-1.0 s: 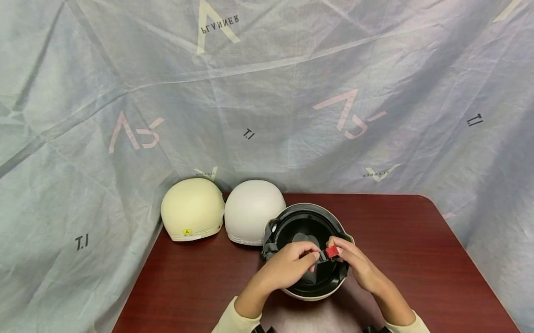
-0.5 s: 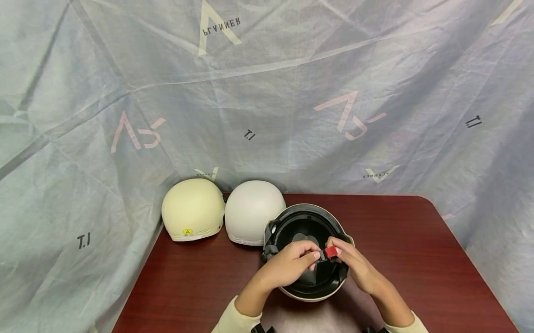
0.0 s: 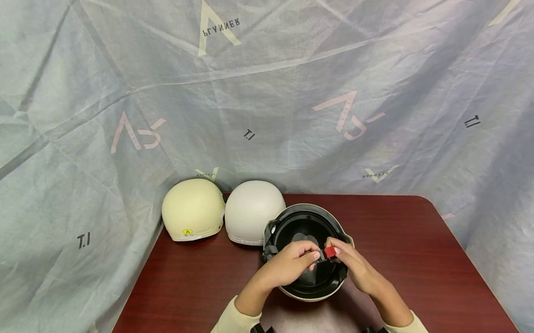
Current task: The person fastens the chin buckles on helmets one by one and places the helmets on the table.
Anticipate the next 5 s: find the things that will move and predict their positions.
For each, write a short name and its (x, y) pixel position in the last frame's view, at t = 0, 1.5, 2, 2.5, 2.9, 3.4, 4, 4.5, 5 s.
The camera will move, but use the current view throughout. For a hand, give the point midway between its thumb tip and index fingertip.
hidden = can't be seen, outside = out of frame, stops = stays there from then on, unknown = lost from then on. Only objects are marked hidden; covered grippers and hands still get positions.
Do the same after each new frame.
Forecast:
left hand: (321, 259) (322, 258) (322, 260) (321, 258) (318, 253) (313, 251) (311, 251) (314, 244) (317, 246)
right hand: (335, 257) (338, 255) (333, 256) (330, 254) (328, 257) (326, 252) stops

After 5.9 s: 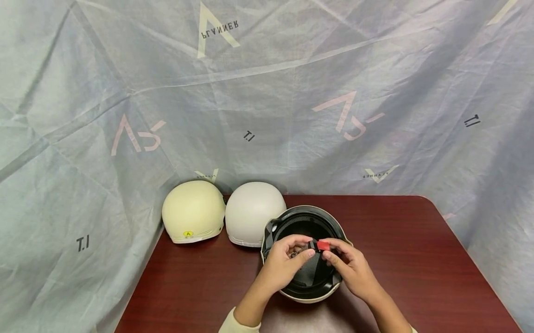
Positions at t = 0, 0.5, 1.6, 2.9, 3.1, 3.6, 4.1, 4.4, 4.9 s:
cream helmet with red chin buckle: (305, 254) (309, 252) (310, 254) (308, 254) (310, 253) (312, 249) (323, 254) (331, 260) (330, 257)
left hand: (316, 245) (295, 238) (292, 270) (327, 296) (335, 292) (340, 282) (339, 277) (329, 268) (325, 259)
right hand: (326, 248) (322, 250) (315, 270) (327, 238) (330, 238) (352, 232) (369, 232) (364, 234) (363, 233)

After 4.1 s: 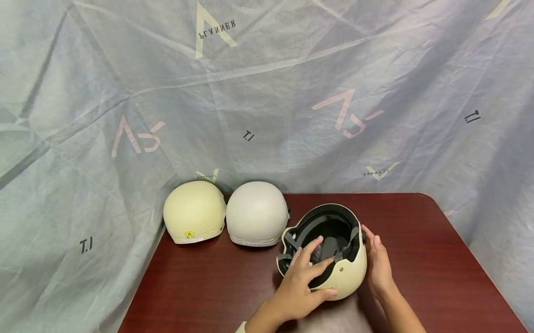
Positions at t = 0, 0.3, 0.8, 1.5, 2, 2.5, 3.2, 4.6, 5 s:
cream helmet with red chin buckle: (324, 253) (331, 258) (331, 256) (329, 248) (326, 238) (321, 234) (324, 237) (328, 252) (326, 259)
left hand: (340, 275) (329, 266) (325, 257) (335, 273) (325, 262) (320, 256) (319, 259) (315, 259) (305, 253)
right hand: (370, 230) (365, 232) (364, 231) (367, 228) (368, 226) (357, 225) (362, 221) (357, 225) (349, 229)

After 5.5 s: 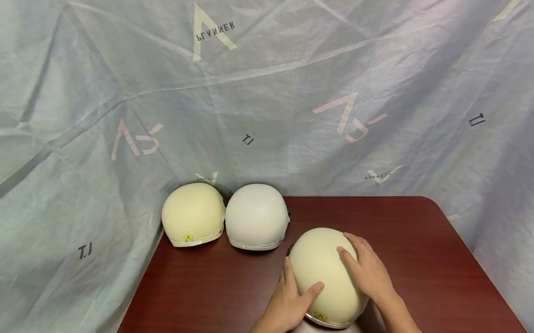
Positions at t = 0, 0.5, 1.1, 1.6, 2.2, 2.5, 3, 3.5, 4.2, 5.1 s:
cream helmet with red chin buckle: (328, 277) (327, 276) (328, 273) (329, 271) (328, 258) (328, 250) (331, 236) (334, 227) (338, 219) (338, 219)
left hand: (304, 267) (297, 263) (308, 258) (331, 281) (329, 269) (330, 260) (333, 244) (337, 232) unknown
right hand: (345, 238) (346, 236) (354, 243) (336, 278) (340, 268) (341, 258) (341, 233) (345, 220) (351, 211) (351, 211)

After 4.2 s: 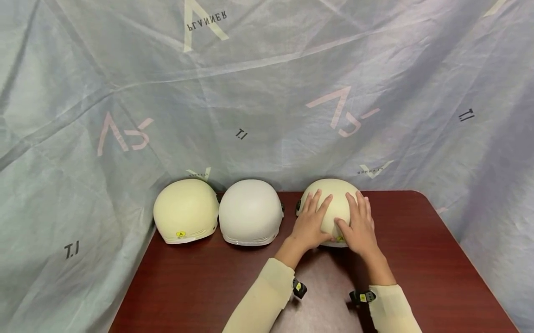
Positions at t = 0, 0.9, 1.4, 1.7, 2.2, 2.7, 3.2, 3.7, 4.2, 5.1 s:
white helmet: (250, 213) (250, 213) (250, 213) (250, 213) (250, 213) (252, 212) (253, 216) (257, 223) (260, 235) (263, 249)
right hand: (344, 206) (345, 205) (345, 206) (345, 206) (342, 212) (334, 224) (322, 231) (312, 239) (305, 242) (288, 253)

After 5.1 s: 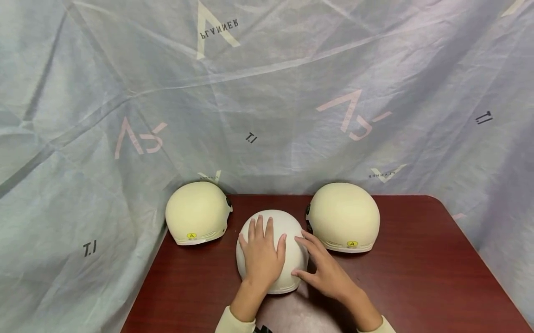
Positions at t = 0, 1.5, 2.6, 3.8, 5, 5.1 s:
white helmet: (272, 252) (285, 279) (285, 278) (286, 276) (293, 269) (294, 269)
left hand: (281, 226) (282, 259) (262, 264) (275, 258) (278, 250) (277, 248)
right hand: (297, 256) (300, 263) (302, 260) (307, 257) (330, 253) (331, 253)

